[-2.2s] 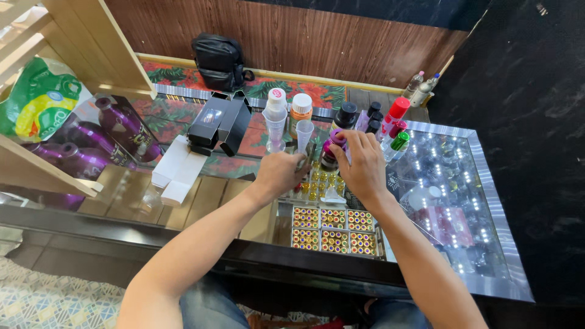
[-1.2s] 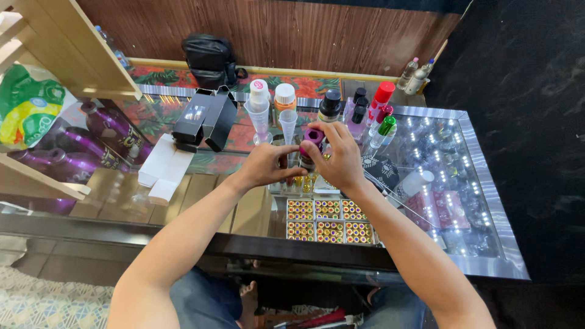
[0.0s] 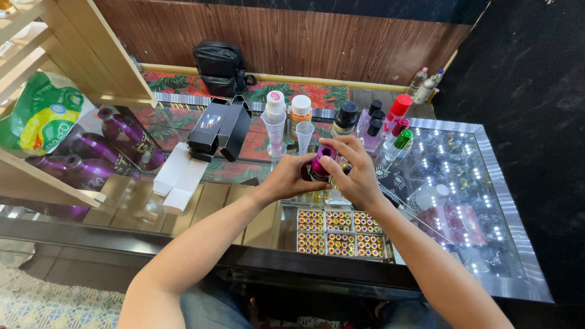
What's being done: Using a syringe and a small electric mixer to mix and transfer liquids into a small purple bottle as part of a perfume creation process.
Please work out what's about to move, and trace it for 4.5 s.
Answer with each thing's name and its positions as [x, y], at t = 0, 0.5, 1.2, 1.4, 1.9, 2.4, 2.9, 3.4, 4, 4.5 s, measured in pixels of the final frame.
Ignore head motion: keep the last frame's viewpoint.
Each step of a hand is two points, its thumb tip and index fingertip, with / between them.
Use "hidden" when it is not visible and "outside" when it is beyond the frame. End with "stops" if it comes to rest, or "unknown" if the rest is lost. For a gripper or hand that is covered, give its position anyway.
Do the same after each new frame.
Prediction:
purple bottle cap: [326, 154] [326, 154] [327, 154] [325, 154] [340, 147] [333, 150] [327, 153] stops
clear plastic syringe: hidden hidden hidden hidden hidden hidden [357, 145] [351, 135] [380, 134] [391, 128]
right hand: [322, 156]/[322, 140] [318, 161]/[331, 134] [321, 159]/[330, 132] [325, 159]/[325, 133] [336, 148]/[335, 136] [327, 166]/[337, 162] [353, 162]/[356, 161] [353, 148]/[360, 130] [385, 131]/[403, 119] [406, 128]/[422, 112]

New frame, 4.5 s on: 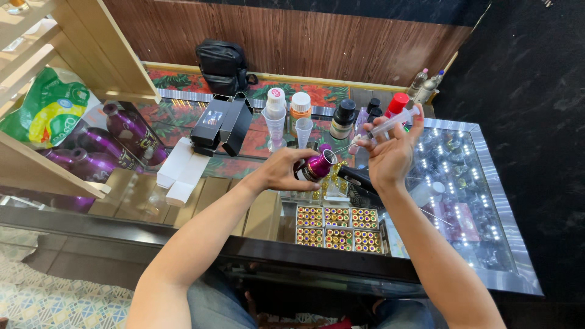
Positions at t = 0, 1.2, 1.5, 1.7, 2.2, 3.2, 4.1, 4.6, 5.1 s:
clear plastic syringe: [388, 125] [364, 141] [365, 142] [366, 141] [368, 142] [370, 143] [370, 139] [388, 135] [391, 131]
right hand: [403, 124]/[418, 109] [385, 130]/[359, 137] [387, 129]/[359, 140] [391, 129]/[360, 142] [395, 129]/[359, 143] [400, 130]/[361, 145] [388, 127]/[360, 139] [396, 126]/[392, 124] [402, 124]/[404, 121]

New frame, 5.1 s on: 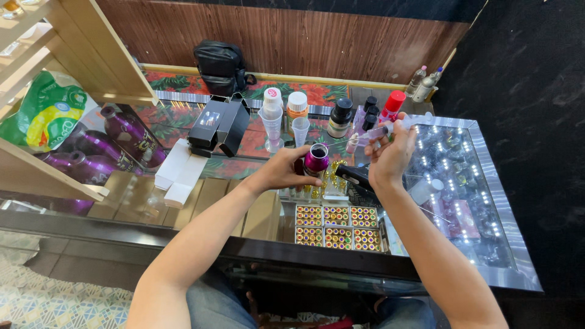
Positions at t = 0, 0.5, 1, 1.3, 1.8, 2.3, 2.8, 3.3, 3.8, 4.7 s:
left hand: [320, 182]/[323, 153] [315, 184]/[307, 163] [313, 169]/[296, 167] [302, 156]/[293, 147] [303, 151]/[296, 144] [296, 155]/[290, 147] stops
right hand: [400, 122]/[401, 119] [404, 125]/[409, 120] [409, 127]/[413, 120] [414, 127]/[411, 121] [399, 121]/[407, 117] [387, 119]/[426, 117] [395, 120]/[424, 118] [395, 122]/[422, 116] [396, 122]/[419, 114] [402, 122]/[421, 118]

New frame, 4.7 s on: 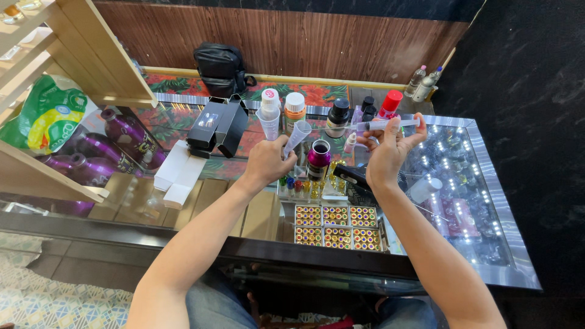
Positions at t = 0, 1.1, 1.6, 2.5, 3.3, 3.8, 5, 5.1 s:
left hand: [292, 153]/[286, 147] [293, 153]/[285, 154] [294, 154]/[285, 154] [294, 153]/[285, 155] [293, 153]/[284, 155] [293, 154]/[284, 156] [296, 151]/[286, 157] [300, 150]/[288, 163]
right hand: [399, 121]/[417, 116] [402, 121]/[415, 119] [402, 121]/[414, 119] [403, 121]/[412, 118] [402, 121]/[409, 117] [400, 122]/[407, 119] [397, 119]/[402, 118] [397, 120]/[402, 119]

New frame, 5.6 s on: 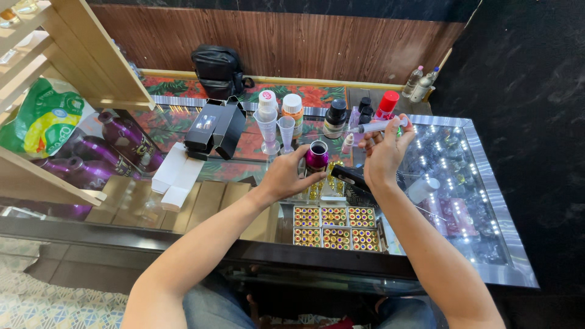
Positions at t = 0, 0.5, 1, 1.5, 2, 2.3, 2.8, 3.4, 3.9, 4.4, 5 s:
clear plastic syringe: [380, 126] [387, 126] [362, 133] [358, 137] [361, 138] [362, 138] [364, 138] [365, 139] [367, 139] [367, 139] [369, 128]
left hand: [325, 177]/[315, 148] [311, 181]/[307, 153] stops
right hand: [400, 121]/[401, 117] [408, 121]/[414, 109] [387, 123]/[379, 112] [383, 124]/[359, 129] [388, 123]/[360, 132] [391, 124]/[360, 134] [396, 124]/[360, 135] [399, 126]/[360, 137] [401, 126]/[361, 139] [403, 128]/[360, 139] [371, 124]/[367, 123]

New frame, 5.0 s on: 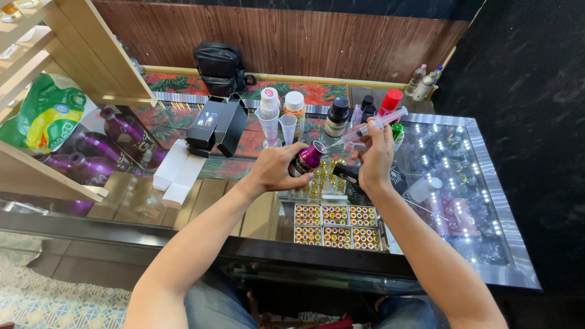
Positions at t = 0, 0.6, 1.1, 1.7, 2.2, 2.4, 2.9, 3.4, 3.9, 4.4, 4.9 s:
clear plastic syringe: [371, 126] [374, 127] [382, 131] [385, 131] [385, 131] [386, 131] [385, 125] [382, 121] stops
left hand: [310, 179]/[307, 150] [310, 178]/[306, 151] [310, 178]/[306, 150] [318, 178]/[312, 147] [295, 160]/[284, 165] [292, 155]/[283, 156] [296, 152]/[287, 142] [295, 150]/[288, 145] [290, 152]/[283, 147] stops
right hand: [373, 123]/[369, 121] [380, 123]/[378, 119] [396, 125]/[393, 122] [400, 125]/[397, 122] [405, 127]/[399, 121] [407, 125]/[398, 120] [400, 121]/[392, 117] [387, 118]/[415, 117] [385, 121]/[418, 114] stops

